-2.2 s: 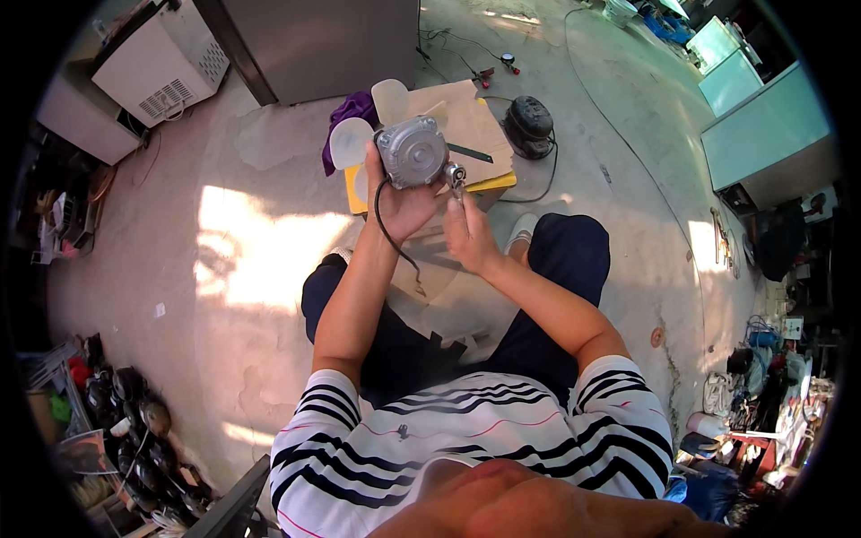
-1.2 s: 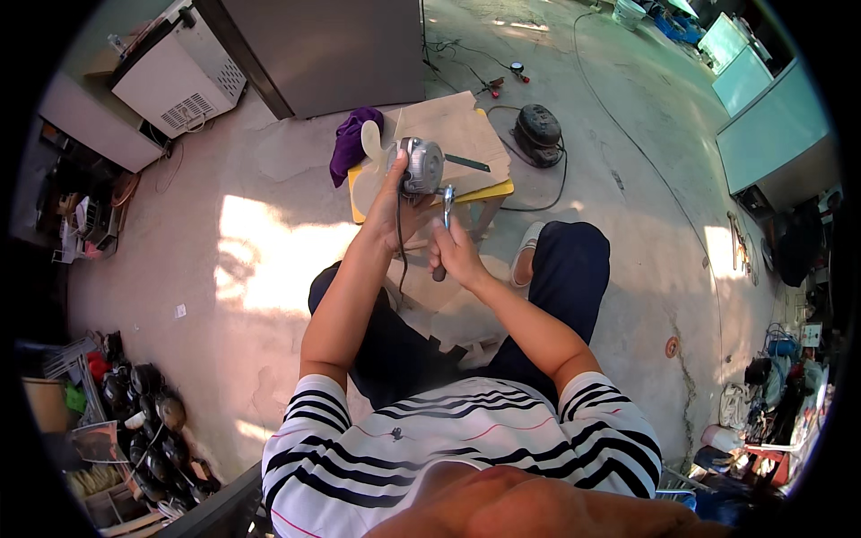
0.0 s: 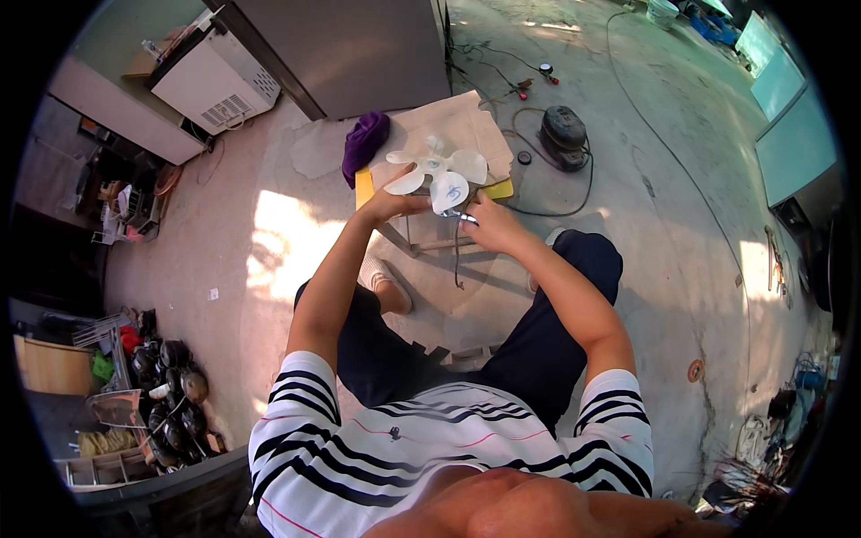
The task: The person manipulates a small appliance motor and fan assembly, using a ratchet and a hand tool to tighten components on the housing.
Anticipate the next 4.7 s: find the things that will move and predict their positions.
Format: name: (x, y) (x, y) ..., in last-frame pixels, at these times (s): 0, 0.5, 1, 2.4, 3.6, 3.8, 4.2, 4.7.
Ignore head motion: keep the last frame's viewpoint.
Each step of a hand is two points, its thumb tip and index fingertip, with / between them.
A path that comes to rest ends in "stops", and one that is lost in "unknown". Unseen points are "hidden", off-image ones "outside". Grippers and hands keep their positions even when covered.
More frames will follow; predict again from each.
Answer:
silver fan motor with white blades and cord: (437, 180) (392, 153) (389, 238) (412, 177) (429, 172) stops
ratchet wrench with dark green handle: (474, 221) (475, 180) (521, 236) (452, 203) (443, 223) (448, 218) (445, 222) (454, 209)
left hand: (430, 202)/(420, 168) (383, 151)/(384, 152) (366, 223)/(394, 222) (385, 175)/(441, 197) (447, 198)/(405, 157) stops
right hand: (461, 223)/(465, 215) (469, 182)/(470, 177) (524, 246)/(525, 232) (453, 208)/(446, 180) (430, 216)/(444, 184) (439, 219)/(442, 179) (434, 217)/(441, 183) (446, 209)/(432, 179)

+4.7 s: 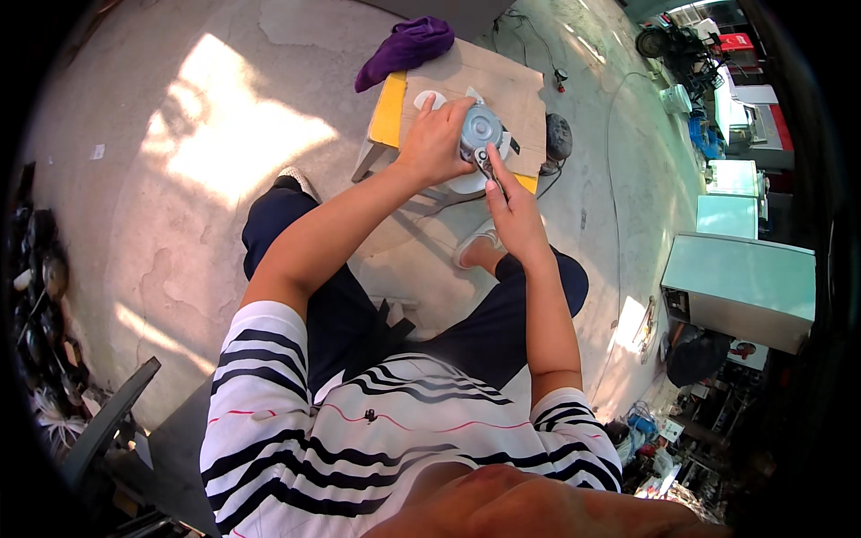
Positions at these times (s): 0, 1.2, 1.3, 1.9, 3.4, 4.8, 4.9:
ratchet wrench with dark green handle: (499, 190) (493, 190) (493, 191) (482, 191) (524, 166) (517, 135) (514, 133)
left hand: (474, 160)/(473, 101) (483, 157)/(475, 96) (483, 157)/(475, 95) (484, 157)/(474, 96) (470, 158)/(477, 96) (447, 161)/(457, 103) (446, 162)/(456, 103)
right hand: (490, 184)/(492, 145) (488, 174)/(487, 150) (489, 174)/(487, 151) (477, 178)/(500, 146) (517, 158)/(522, 133) (509, 131)/(512, 113) (506, 129)/(512, 108)

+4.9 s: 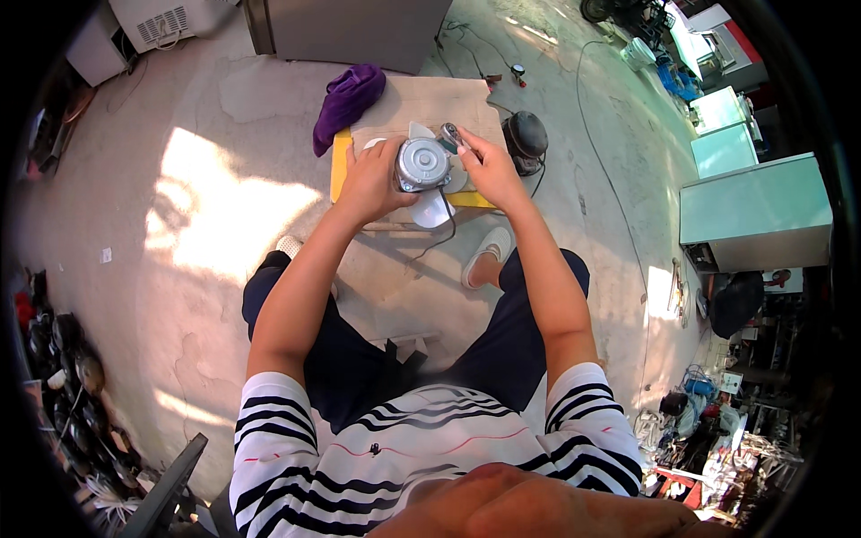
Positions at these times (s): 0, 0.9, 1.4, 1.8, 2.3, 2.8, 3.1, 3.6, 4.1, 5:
left hand: (413, 199)/(405, 141) (414, 198)/(404, 137) (426, 194)/(412, 131) (426, 192)/(415, 135) stops
right hand: (459, 150)/(460, 127) (452, 150)/(452, 122) (447, 150)/(448, 121) (450, 152)/(446, 120) (452, 156)/(444, 119) (457, 154)/(443, 117) (465, 153)/(440, 122) (458, 158)/(444, 122) (460, 156)/(442, 126) (465, 163)/(462, 138)

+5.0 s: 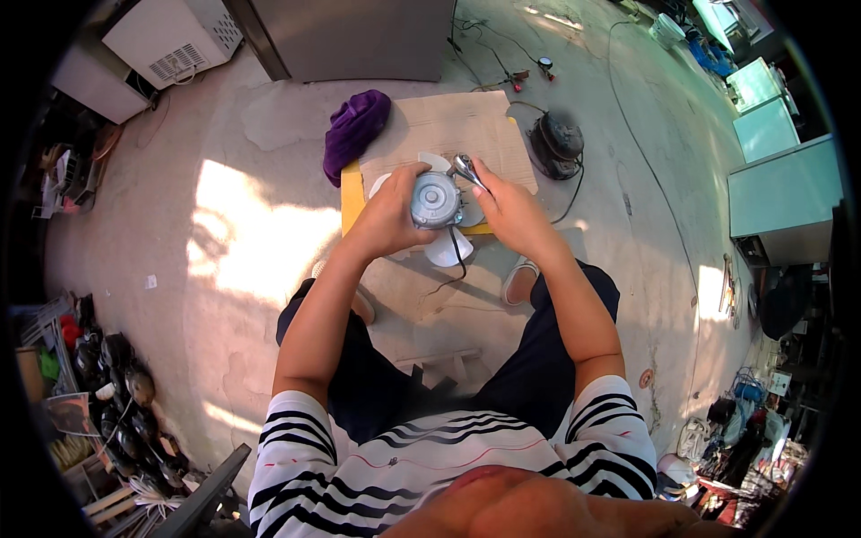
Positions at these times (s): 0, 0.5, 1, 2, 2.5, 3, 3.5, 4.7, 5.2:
silver fan motor with white blades and cord: (435, 200) (432, 200) (427, 202) (431, 200) (435, 200) (434, 201) (431, 194) (440, 149) (428, 153)
ratchet wrench with dark green handle: (482, 187) (476, 182) (487, 144) (483, 152) (450, 169) (486, 150) (494, 182) stops
left hand: (433, 231)/(427, 167) (432, 232)/(426, 169) (421, 236)/(430, 168) (421, 234)/(411, 158) (419, 236)/(415, 168) (422, 238)/(417, 169) (416, 231)/(416, 173) (393, 152)/(434, 145) (395, 131)/(440, 140)
right hand: (479, 188)/(474, 158) (477, 193)/(462, 157) (488, 152)/(454, 139) (480, 160)/(467, 139) (456, 174)/(447, 156) (488, 151)/(482, 131) (421, 223)/(452, 160) (427, 183)/(467, 133) (438, 182)/(433, 137)

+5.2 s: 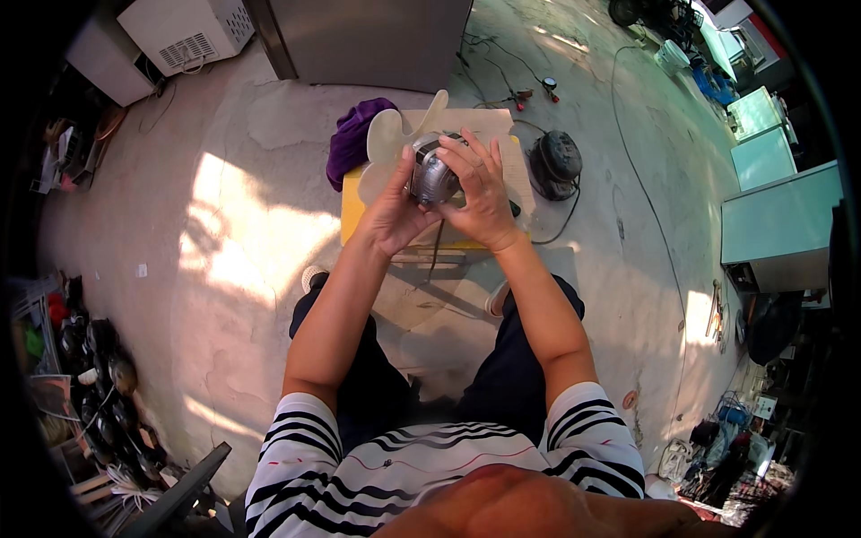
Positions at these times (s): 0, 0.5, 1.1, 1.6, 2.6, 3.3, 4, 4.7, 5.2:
left hand: (401, 145)/(443, 158) (392, 152)/(432, 161) (415, 161)/(432, 156) (417, 156)/(436, 154) (418, 161)/(439, 157) (416, 159)/(441, 158) (420, 158)/(445, 156) (407, 158)/(441, 159) (409, 158)/(438, 155)
right hand: (438, 199)/(437, 154) (439, 199)/(426, 157) (447, 182)/(451, 169) (448, 184)/(451, 180) (449, 181)/(454, 174) (449, 184)/(452, 178) (447, 191)/(447, 188) stops

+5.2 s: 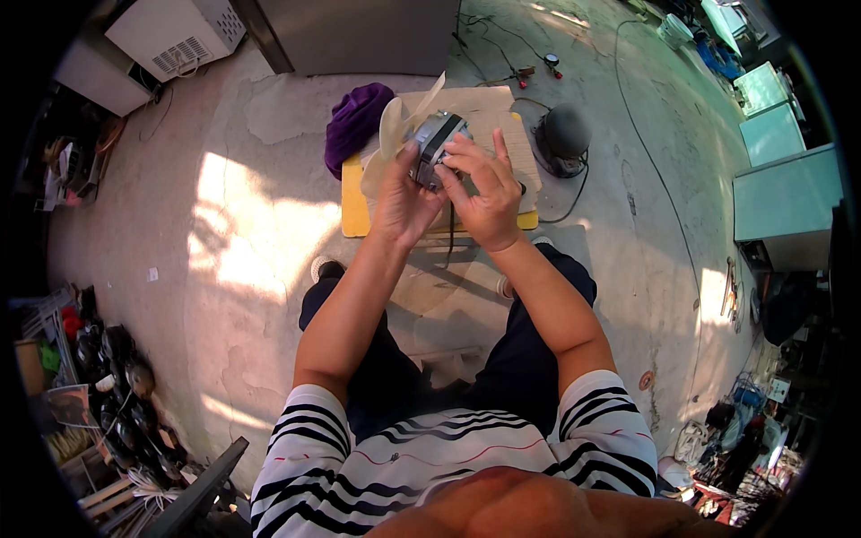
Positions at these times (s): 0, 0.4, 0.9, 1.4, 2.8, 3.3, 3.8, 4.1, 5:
left hand: (404, 141)/(435, 136) (404, 141)/(433, 131) (406, 137)/(443, 134) (406, 139)/(444, 136) (391, 134)/(429, 129) (390, 137)/(425, 128) (393, 134)/(426, 130) (384, 135)/(422, 127) (381, 134)/(418, 130)
right hand: (441, 169)/(449, 164) (447, 163)/(452, 155) (439, 175)/(441, 166) (441, 179)/(438, 169) (429, 190)/(425, 161) (424, 195)/(423, 159) (427, 194)/(425, 157) stops

